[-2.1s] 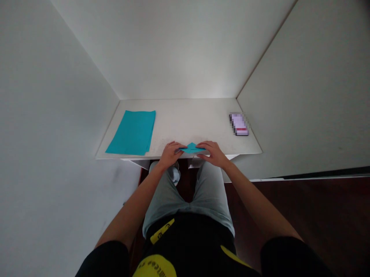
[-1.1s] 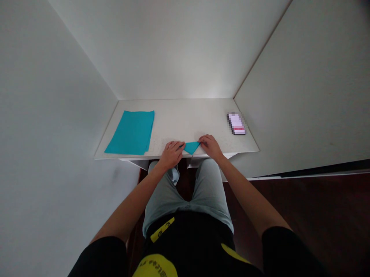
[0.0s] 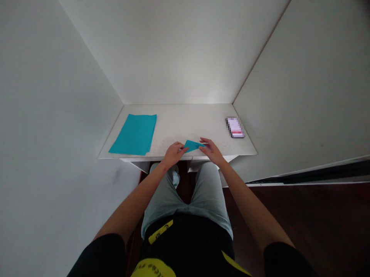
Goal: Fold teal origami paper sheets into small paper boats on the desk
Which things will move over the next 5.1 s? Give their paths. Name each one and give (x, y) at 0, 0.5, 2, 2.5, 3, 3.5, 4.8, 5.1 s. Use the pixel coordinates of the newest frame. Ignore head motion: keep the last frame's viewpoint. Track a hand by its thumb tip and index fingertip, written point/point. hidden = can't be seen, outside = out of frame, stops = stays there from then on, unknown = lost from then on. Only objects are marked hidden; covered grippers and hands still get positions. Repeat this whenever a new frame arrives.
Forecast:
left hand: (187, 148)/(186, 152) (192, 148)/(192, 140) (192, 145)/(190, 142) (193, 139)/(192, 141) (183, 137)/(181, 138) (183, 146)/(177, 137) (190, 148)/(188, 140) (195, 153)/(196, 145)
right hand: (199, 148)/(200, 138) (198, 143)/(198, 140) (196, 146)/(194, 142) (195, 140)/(195, 146) (200, 134)/(196, 137) (206, 135)/(204, 141) (198, 137)/(201, 145) (199, 142)/(201, 140)

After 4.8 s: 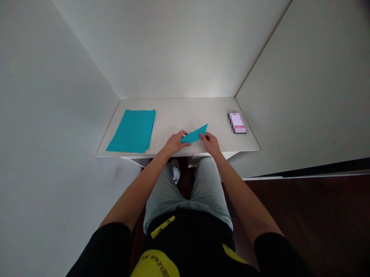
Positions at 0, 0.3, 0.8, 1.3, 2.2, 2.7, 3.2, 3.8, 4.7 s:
teal origami paper boat: (194, 135) (192, 139) (192, 141) (190, 141) (188, 140) (190, 144) (226, 130) (230, 127) (219, 112)
left hand: (190, 144)/(188, 136) (196, 149)/(197, 141) (188, 154)/(185, 140) (181, 145)/(177, 136) (176, 141)/(177, 140) (173, 137)/(174, 135) (174, 138)/(174, 138) (172, 137)/(173, 137) (140, 156)/(144, 152)
right hand: (199, 133)/(202, 140) (200, 138)/(202, 136) (199, 146)/(200, 135) (200, 142)/(202, 135) (198, 142)/(197, 142) (203, 140)/(199, 133) (237, 134)/(233, 134) (234, 137)/(235, 133) (221, 127)/(224, 120)

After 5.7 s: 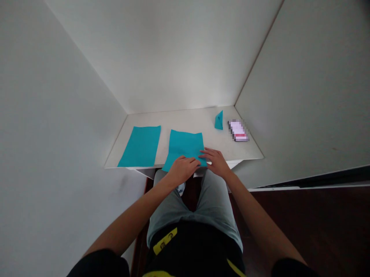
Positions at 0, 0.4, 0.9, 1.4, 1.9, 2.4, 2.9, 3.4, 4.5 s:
left hand: (197, 167)/(197, 165) (167, 183)/(171, 161) (174, 157)/(174, 156) (183, 150)/(180, 141) (185, 148)/(181, 138) (191, 146)/(191, 136) (181, 145)/(175, 135) (181, 145)/(175, 135) (182, 154)/(180, 145)
right hand: (204, 162)/(197, 155) (206, 161)/(201, 160) (204, 149)/(208, 139) (187, 162)/(183, 154) (184, 146)/(186, 138) (193, 143)/(195, 134) (191, 142)/(194, 131) (193, 149)/(195, 140) (198, 164)/(194, 157)

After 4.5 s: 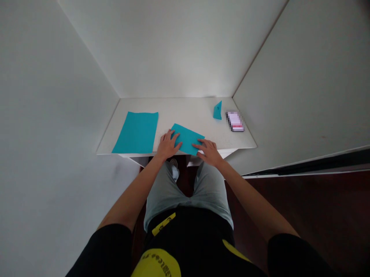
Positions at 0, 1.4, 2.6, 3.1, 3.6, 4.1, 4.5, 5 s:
left hand: (181, 142)/(178, 134) (183, 145)/(183, 136) (181, 151)/(183, 139) (180, 150)/(184, 143) (187, 135)/(186, 133) (190, 142)/(184, 137) (192, 143)/(186, 134) (191, 142)/(184, 131)
right hand: (196, 152)/(193, 145) (191, 147)/(195, 136) (197, 137)/(194, 134) (196, 138)/(194, 136) (196, 138)/(194, 136) stops

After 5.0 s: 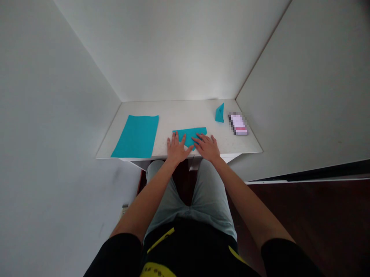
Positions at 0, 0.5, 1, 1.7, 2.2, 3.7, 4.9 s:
teal paper sheet: (190, 137) (191, 139) (192, 141) (192, 148) (192, 147) (192, 149) (191, 146)
left hand: (191, 146)/(185, 134) (191, 148)/(186, 135) (187, 145)/(189, 140) (186, 160)/(186, 149) (183, 146)/(187, 142) (174, 157)/(181, 152) (178, 156)/(182, 152)
right hand: (195, 144)/(192, 138) (195, 144)/(191, 138) (190, 155)/(192, 148) (201, 155)/(199, 144) (201, 144)/(201, 140) (209, 153)/(204, 150) (188, 158)/(186, 148)

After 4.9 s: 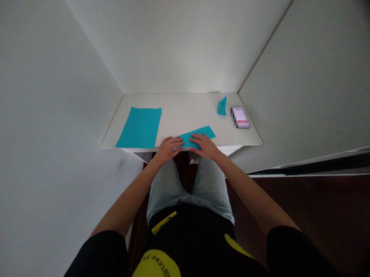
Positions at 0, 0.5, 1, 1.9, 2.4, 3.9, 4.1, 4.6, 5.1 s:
teal paper sheet: (193, 138) (194, 138) (191, 138) (191, 136) (191, 135) (195, 143) (195, 141) (195, 142) (195, 145)
left hand: (180, 148)/(185, 144) (183, 140)/(183, 139) (185, 141)/(183, 133) (187, 140)/(183, 130) (187, 140)/(183, 130) (180, 150)/(184, 142) (185, 150)/(185, 138) (182, 148)/(186, 138) (181, 144)/(183, 142)
right hand: (190, 149)/(188, 140) (189, 151)/(188, 140) (193, 156)/(190, 139) (203, 138)/(205, 138) (205, 140)/(205, 140) (207, 144)/(203, 139) (189, 146)/(186, 137) (200, 148)/(203, 134) (206, 145)/(205, 142)

